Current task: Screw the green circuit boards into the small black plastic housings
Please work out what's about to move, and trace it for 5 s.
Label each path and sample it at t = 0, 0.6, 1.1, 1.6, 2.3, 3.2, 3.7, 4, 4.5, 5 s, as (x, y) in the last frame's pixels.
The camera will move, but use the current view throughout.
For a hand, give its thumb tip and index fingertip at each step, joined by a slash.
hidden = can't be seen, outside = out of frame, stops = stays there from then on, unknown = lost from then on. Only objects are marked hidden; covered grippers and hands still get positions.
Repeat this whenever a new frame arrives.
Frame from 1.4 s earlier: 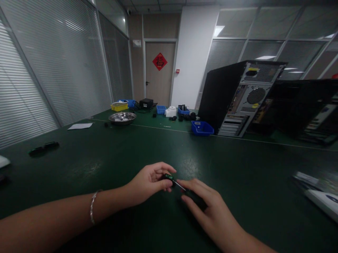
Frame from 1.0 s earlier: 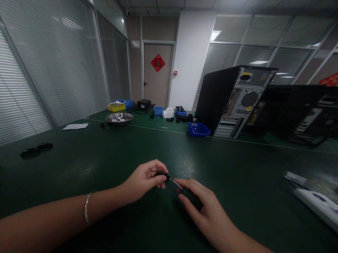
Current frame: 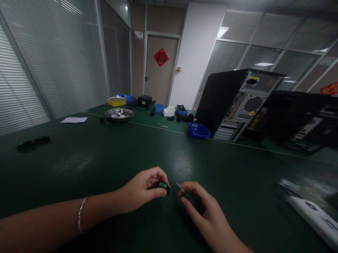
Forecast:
left hand: (167, 194)/(169, 185) (167, 191)/(168, 179) (167, 187)/(166, 183) (168, 183)/(168, 174) (168, 192)/(167, 180) (169, 193)/(166, 182) (168, 192)/(165, 181) (168, 192)/(166, 181) (169, 195)/(167, 183) (169, 190)/(169, 179)
right hand: (183, 199)/(178, 193) (181, 199)/(172, 188) (181, 198)/(170, 185) (182, 197)/(174, 183) (184, 198)/(173, 186) (183, 198)/(171, 184) (181, 198)/(170, 184) (182, 198)/(169, 184) (182, 198)/(169, 184) (183, 201)/(173, 187)

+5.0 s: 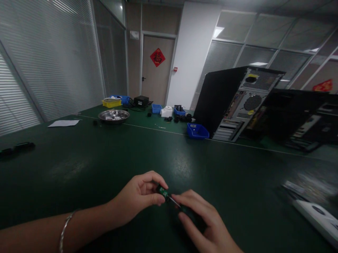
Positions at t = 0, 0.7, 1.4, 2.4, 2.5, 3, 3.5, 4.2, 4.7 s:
small black plastic housing: (163, 193) (167, 191) (164, 191) (164, 195) (164, 195) (164, 197) (162, 208) (161, 224) (162, 215)
small green circuit board: (164, 192) (168, 188) (164, 188) (164, 193) (164, 193) (164, 195) (167, 206) (173, 225) (173, 225)
dark green-handled screwdriver: (184, 209) (182, 211) (183, 208) (183, 207) (183, 207) (183, 209) (186, 203) (187, 205) (185, 223)
left hand: (166, 204)/(167, 190) (168, 202)/(174, 182) (168, 202)/(174, 184) (166, 201)/(172, 193) (166, 200)/(173, 192) (167, 202)/(173, 195) (166, 202)/(173, 208) outside/(169, 219) (167, 239)/(170, 212)
right hand: (184, 216)/(171, 201) (181, 218)/(169, 197) (182, 216)/(171, 200) (182, 212)/(169, 199) (182, 212)/(170, 198) (183, 214)/(169, 199) (185, 207)/(175, 192) (183, 208)/(174, 200) (178, 234)/(173, 225)

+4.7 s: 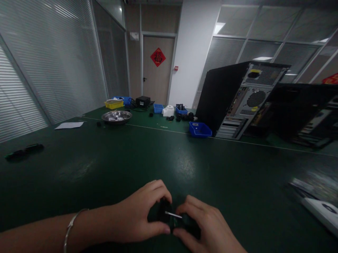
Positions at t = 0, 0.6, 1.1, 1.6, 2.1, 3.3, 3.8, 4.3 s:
small black plastic housing: (164, 212) (172, 213) (175, 210) (150, 165) (162, 186) (162, 196) stops
small green circuit board: (174, 223) (177, 214) (177, 213) (169, 198) (162, 186) (164, 197) stops
dark green-handled screwdriver: (187, 220) (194, 214) (195, 219) (193, 218) (188, 202) (185, 208) stops
left hand: (169, 236)/(172, 209) outside/(175, 206) (179, 218)/(177, 201) (153, 162)/(159, 162) (167, 195)/(175, 184) (171, 209)/(173, 199) (171, 209)/(173, 199) (171, 207)/(173, 198)
right hand: (180, 231)/(175, 222) (176, 223)/(178, 213) (177, 223)/(176, 212) (181, 219)/(177, 193) (185, 208)/(175, 192) (184, 213)/(170, 200) (183, 212)/(169, 198) (183, 211)/(170, 196)

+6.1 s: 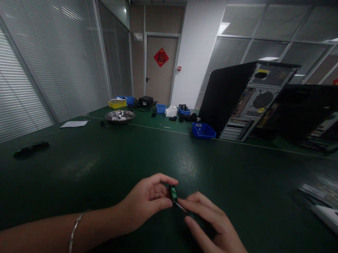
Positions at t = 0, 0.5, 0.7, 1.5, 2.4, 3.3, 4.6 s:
small black plastic housing: (173, 193) (170, 196) (167, 194) (169, 199) (166, 208) (165, 221) (174, 219)
small green circuit board: (174, 193) (170, 195) (168, 194) (170, 199) hidden (182, 237) (179, 222)
dark green-handled screwdriver: (191, 214) (190, 216) (192, 208) (191, 211) (193, 205) (192, 224) (193, 220)
left hand: (175, 207)/(178, 185) (173, 208)/(183, 186) (172, 204)/(179, 196) (175, 211)/(179, 198) (172, 202)/(175, 207) outside/(173, 218) outside/(179, 216)
right hand: (190, 219)/(175, 202) (188, 222)/(175, 204) (191, 213)/(178, 199) (190, 215)/(175, 201) (192, 210)/(180, 195) outside/(182, 228) (181, 231)/(182, 223)

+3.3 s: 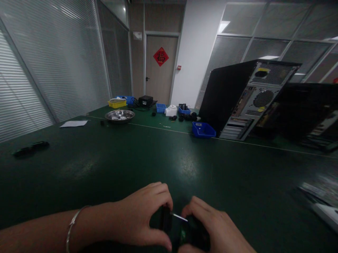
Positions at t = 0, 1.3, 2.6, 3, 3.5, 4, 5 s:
small black plastic housing: (166, 219) (175, 218) (164, 180) (172, 196) (169, 191) (167, 192) (167, 194)
small green circuit board: (183, 235) (180, 220) hidden (172, 196) (170, 189) (169, 192) (170, 195)
dark green-handled screwdriver: (192, 223) (194, 219) (196, 213) (192, 204) (192, 205) stops
left hand: outside/(173, 217) outside/(179, 214) (167, 176)/(172, 177) (175, 203)/(179, 195) (171, 197)/(178, 189) (171, 202)/(176, 191) (173, 203)/(176, 194)
right hand: outside/(182, 226) (182, 229)/(182, 221) (188, 217)/(182, 196) (191, 210)/(186, 204) (190, 210)/(182, 204) (190, 212)/(180, 203) (190, 212)/(179, 201)

